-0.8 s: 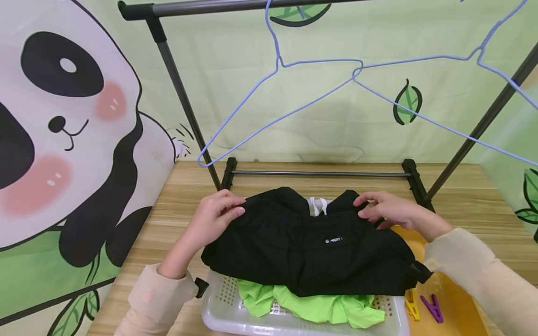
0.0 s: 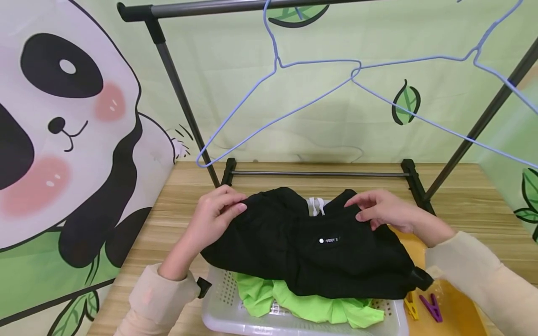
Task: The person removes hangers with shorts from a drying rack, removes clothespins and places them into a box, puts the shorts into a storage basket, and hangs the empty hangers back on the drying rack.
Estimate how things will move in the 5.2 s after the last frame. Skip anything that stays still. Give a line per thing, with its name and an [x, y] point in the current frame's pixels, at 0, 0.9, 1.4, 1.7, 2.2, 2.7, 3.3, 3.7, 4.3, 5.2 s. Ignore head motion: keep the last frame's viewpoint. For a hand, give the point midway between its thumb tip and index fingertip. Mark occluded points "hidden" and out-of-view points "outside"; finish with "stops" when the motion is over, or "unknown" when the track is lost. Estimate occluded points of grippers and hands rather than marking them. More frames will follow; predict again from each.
black shorts: [305, 245] [326, 201] [330, 175] [334, 177] [306, 233] [303, 250] [303, 258] [301, 261] [302, 272] [324, 296]
left hand: [246, 202] [271, 176] [296, 145] [306, 131] [271, 176] [255, 200] [243, 208] [241, 211] [240, 229] [216, 276]
right hand: [340, 208] [370, 157] [382, 128] unknown

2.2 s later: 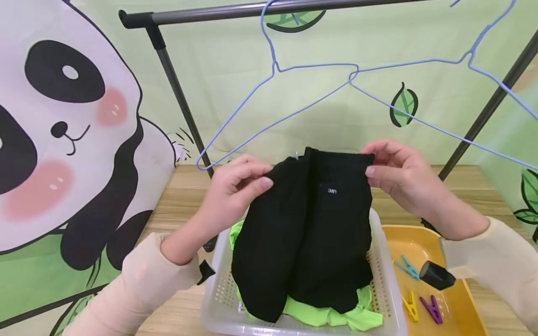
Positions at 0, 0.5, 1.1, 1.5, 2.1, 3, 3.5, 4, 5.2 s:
black shorts: [304, 233] [302, 251] [303, 259] [301, 262] [301, 273] [323, 296] [318, 291] [300, 278] [296, 277]
left hand: [269, 178] [254, 202] [243, 210] [240, 213] [240, 230] [215, 276] [219, 245] [239, 229] [242, 226]
right hand: [354, 163] [360, 192] [357, 212] [353, 218] [361, 242] [429, 273] [425, 265] [359, 235] [324, 194]

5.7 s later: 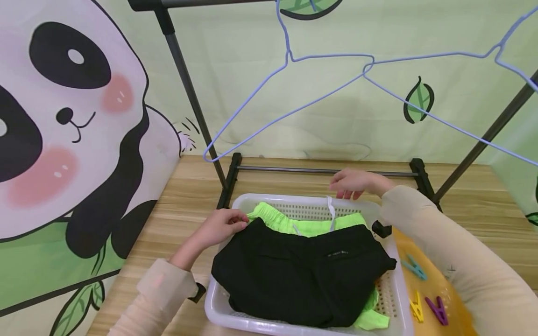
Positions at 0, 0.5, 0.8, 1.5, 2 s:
white drawstring: [332, 212] [335, 212] [331, 204] [329, 208] [334, 223]
right hand: [322, 188] [318, 193] [316, 186] [316, 194] [320, 217]

